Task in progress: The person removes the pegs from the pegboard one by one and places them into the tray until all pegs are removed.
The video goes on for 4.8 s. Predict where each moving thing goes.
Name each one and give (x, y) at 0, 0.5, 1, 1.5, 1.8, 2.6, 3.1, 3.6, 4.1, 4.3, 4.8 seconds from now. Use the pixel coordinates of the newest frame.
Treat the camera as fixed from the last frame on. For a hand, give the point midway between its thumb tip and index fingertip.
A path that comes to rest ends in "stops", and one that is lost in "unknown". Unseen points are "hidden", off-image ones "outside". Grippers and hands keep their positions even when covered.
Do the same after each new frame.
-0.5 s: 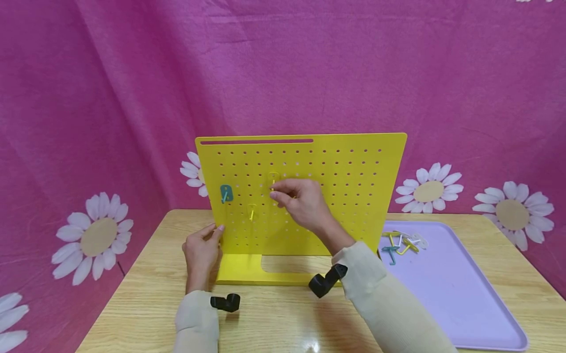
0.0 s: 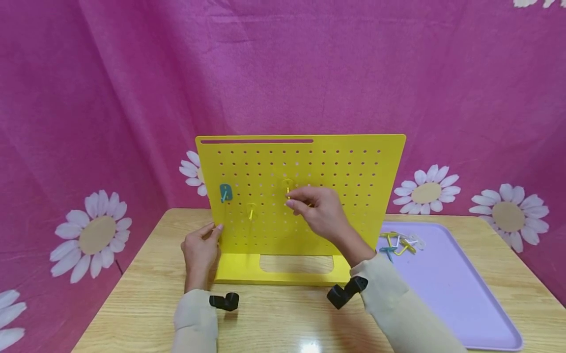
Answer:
yellow peg hook: (287, 187) (319, 200) (353, 207) (379, 215) (392, 223) (401, 237) (392, 242) stops
right hand: (290, 199) (322, 211) (355, 219) (381, 227) (394, 232) (399, 244) (394, 246) (386, 233) (360, 224) (348, 224) (321, 218)

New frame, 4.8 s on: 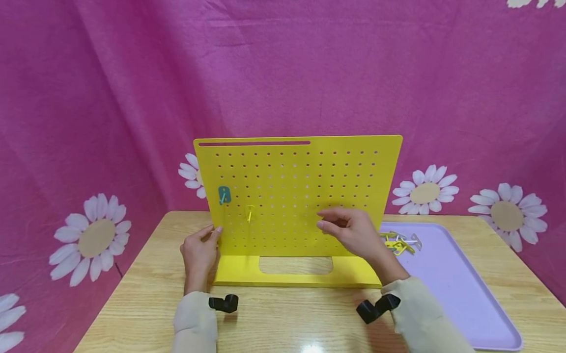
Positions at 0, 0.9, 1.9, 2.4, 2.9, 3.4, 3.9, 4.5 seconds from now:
yellow peg hook: (250, 213) (250, 213) (250, 213) (249, 212) (269, 214) (315, 218) (368, 221) (401, 225)
right hand: (319, 219) (278, 221) (249, 222) (249, 221) (270, 226) (315, 231) (366, 232) (398, 232)

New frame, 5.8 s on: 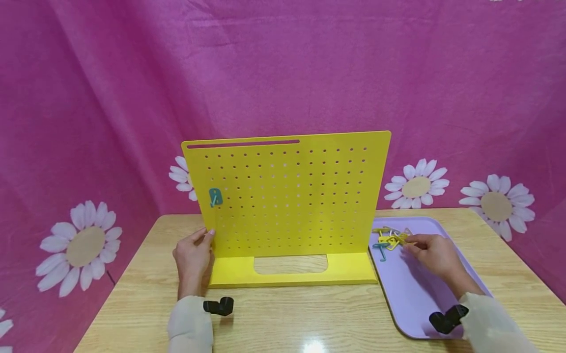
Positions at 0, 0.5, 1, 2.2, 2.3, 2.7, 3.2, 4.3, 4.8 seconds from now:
right hand: (402, 242) (386, 232) (357, 223) (278, 216) (271, 215) (248, 213) (230, 210) (214, 205) (215, 204)

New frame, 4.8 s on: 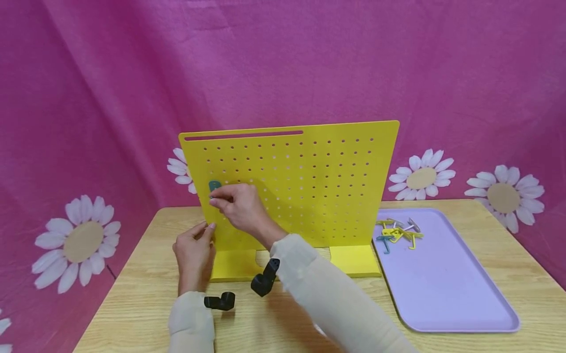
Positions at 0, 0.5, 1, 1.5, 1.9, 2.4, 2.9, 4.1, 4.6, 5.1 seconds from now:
teal peg hook: (215, 187) (215, 189) (215, 184) (233, 183) (257, 187) (291, 191) (325, 197) (397, 213) (408, 220) (411, 225)
right hand: (216, 199) (216, 200) (218, 196) (236, 197) (259, 201) (295, 204) (328, 210) (398, 223) (408, 225) (411, 230)

